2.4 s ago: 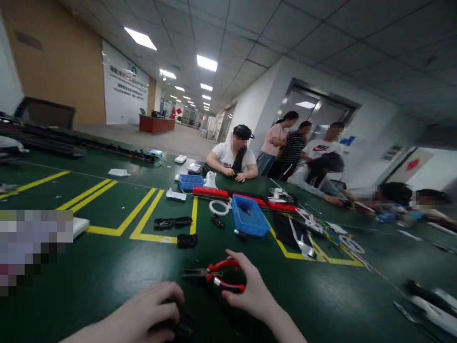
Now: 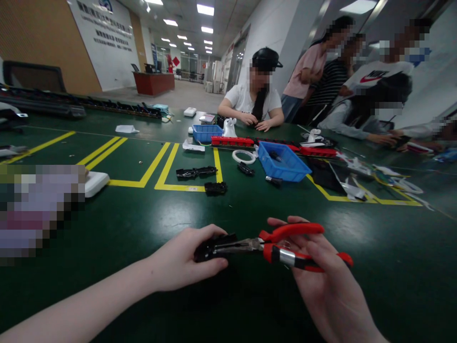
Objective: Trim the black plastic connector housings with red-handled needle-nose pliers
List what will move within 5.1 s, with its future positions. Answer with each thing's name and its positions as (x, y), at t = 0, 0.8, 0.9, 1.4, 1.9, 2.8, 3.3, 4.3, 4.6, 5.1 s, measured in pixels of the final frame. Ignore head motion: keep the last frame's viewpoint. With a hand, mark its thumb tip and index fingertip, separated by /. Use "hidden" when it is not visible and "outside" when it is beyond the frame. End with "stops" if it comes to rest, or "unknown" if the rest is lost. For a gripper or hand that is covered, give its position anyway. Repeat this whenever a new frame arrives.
red-handled needle-nose pliers: (273, 246) (265, 254) (265, 256) (265, 258) (263, 254) (263, 254) (260, 254) stops
black plastic connector housing: (213, 248) (214, 257) (215, 256) (217, 265) (215, 266) (215, 262) stops
left hand: (227, 263)/(231, 243) (230, 279)/(226, 256) (229, 281)/(225, 257) (231, 280)/(217, 267) (230, 280)/(215, 269) (228, 278)/(215, 265) stops
right hand: (305, 229)/(291, 218) (293, 234)/(283, 224) (287, 232)/(279, 224) (282, 234)/(276, 230) (278, 231)/(275, 227) (276, 240)/(277, 228) (271, 242)/(271, 227) (271, 242)/(271, 227) (270, 245)/(269, 228) (269, 243)/(268, 228)

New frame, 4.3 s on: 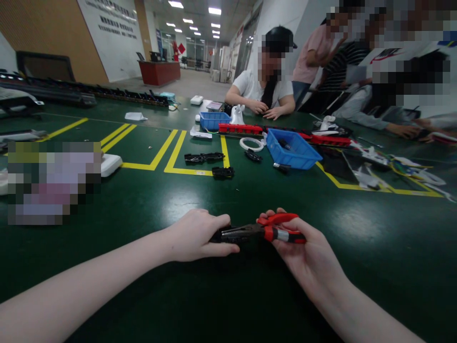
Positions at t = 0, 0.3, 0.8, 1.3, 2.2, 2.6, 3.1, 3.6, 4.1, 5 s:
red-handled needle-nose pliers: (267, 230) (266, 231) (266, 229) (268, 227) (265, 228) (269, 226) (279, 216) (291, 223) (268, 209) (256, 201)
black plastic connector housing: (224, 235) (222, 236) (222, 235) (227, 232) (224, 231) (220, 229) (229, 232) (228, 230) (230, 225) (229, 220)
left hand: (240, 249)/(222, 237) (239, 249)/(222, 237) (240, 249)/(222, 238) (237, 251)/(221, 234) (236, 248)/(220, 234) (238, 242)/(221, 236) (232, 245)/(231, 225) (231, 240)/(233, 218) (227, 233)/(225, 227) (224, 225)/(229, 217)
right hand: (279, 221)/(279, 208) (277, 223)/(277, 209) (276, 222)/(275, 209) (278, 223)/(275, 206) (276, 219)/(276, 205) (282, 215)/(281, 204) (297, 200)/(306, 189) (312, 205)/(322, 184) (272, 234)/(293, 186) (254, 218)/(260, 194)

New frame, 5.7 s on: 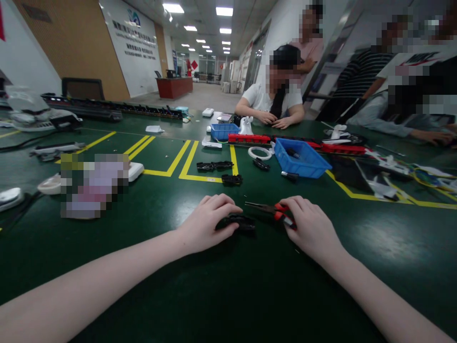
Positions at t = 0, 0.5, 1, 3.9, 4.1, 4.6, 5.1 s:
red-handled needle-nose pliers: (280, 212) (279, 224) (283, 218) (282, 215) (270, 208) (259, 204) (261, 199)
black plastic connector housing: (236, 222) (241, 224) (250, 234) (243, 225) (241, 224) (245, 215) (244, 211)
right hand: (288, 220)/(281, 206) (276, 225)/(275, 213) (274, 224)/(274, 205) (274, 218)/(277, 213) (267, 200)/(271, 206) (255, 197)/(261, 201) (258, 192)/(262, 196)

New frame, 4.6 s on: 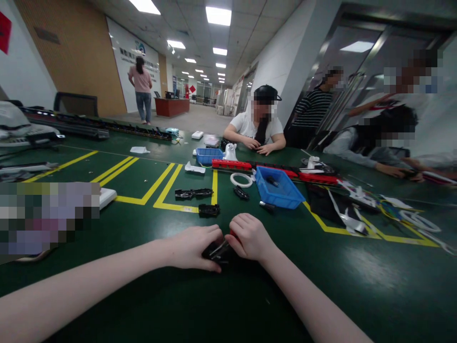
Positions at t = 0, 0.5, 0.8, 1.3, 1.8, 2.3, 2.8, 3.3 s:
left hand: (219, 273)/(217, 247) (222, 261)/(218, 247) stops
right hand: (224, 233)/(232, 236) (228, 227)/(234, 230) (225, 230)/(232, 233) (224, 231)/(232, 234) (225, 229)/(232, 233) (226, 227)/(231, 236) stops

